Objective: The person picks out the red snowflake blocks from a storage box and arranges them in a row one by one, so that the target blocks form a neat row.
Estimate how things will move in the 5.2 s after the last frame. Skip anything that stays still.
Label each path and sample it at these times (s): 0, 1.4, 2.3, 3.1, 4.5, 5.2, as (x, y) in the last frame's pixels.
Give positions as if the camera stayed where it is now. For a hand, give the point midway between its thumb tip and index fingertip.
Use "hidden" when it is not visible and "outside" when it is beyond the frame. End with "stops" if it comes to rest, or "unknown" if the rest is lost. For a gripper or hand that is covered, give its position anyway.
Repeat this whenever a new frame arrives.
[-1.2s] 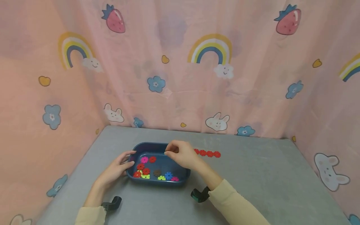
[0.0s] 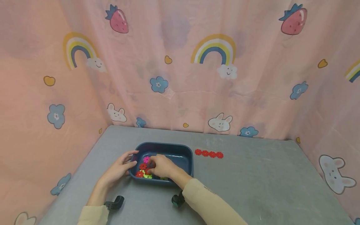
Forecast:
red snowflake block: (148, 171) (153, 169) (180, 163) (220, 149) (227, 156) (227, 156)
right hand: (153, 169) (158, 169) (185, 162) (225, 149) (226, 146) (203, 146)

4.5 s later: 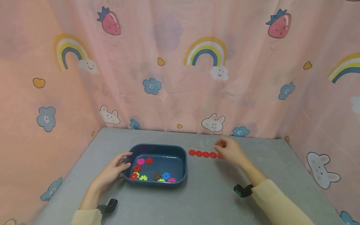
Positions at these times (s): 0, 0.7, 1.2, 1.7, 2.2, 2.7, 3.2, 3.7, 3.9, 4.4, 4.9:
right hand: (219, 146) (196, 147) (177, 151) (158, 158) (146, 168) (140, 174) stops

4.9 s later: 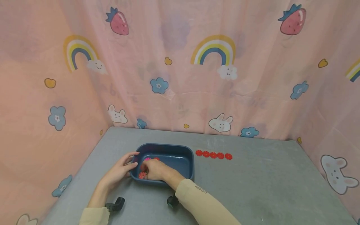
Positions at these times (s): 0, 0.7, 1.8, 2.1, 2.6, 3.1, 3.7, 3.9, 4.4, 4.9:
red snowflake block: (142, 176) (145, 167) (170, 163) (184, 162) (210, 161) (232, 153) (236, 157) stops
right hand: (149, 173) (151, 168) (176, 163) (190, 162) (216, 161) (238, 152) (243, 155) (243, 152) (223, 149) (200, 151)

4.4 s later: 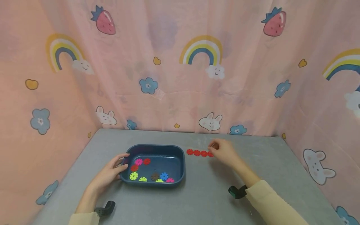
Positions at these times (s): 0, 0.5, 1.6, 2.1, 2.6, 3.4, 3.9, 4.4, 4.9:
right hand: (213, 147) (191, 150) (157, 157) (152, 159) (150, 163) (151, 165) (151, 166) (151, 164) (153, 161)

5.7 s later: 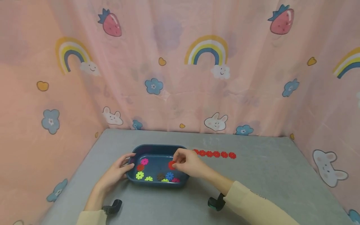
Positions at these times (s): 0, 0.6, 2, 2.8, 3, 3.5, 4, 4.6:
red snowflake block: (172, 165) (211, 161) (240, 156) stops
right hand: (179, 164) (217, 159) (247, 153) (218, 148) (209, 149) (189, 149) (171, 152) (154, 155)

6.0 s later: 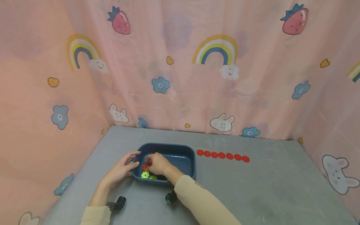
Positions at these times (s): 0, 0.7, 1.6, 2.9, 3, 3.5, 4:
red snowflake block: (145, 167) (152, 162) (181, 158) (248, 151) (250, 152) (255, 158) (254, 161)
right hand: (152, 166) (159, 162) (189, 157) (254, 150) (256, 152) (260, 157) (260, 158)

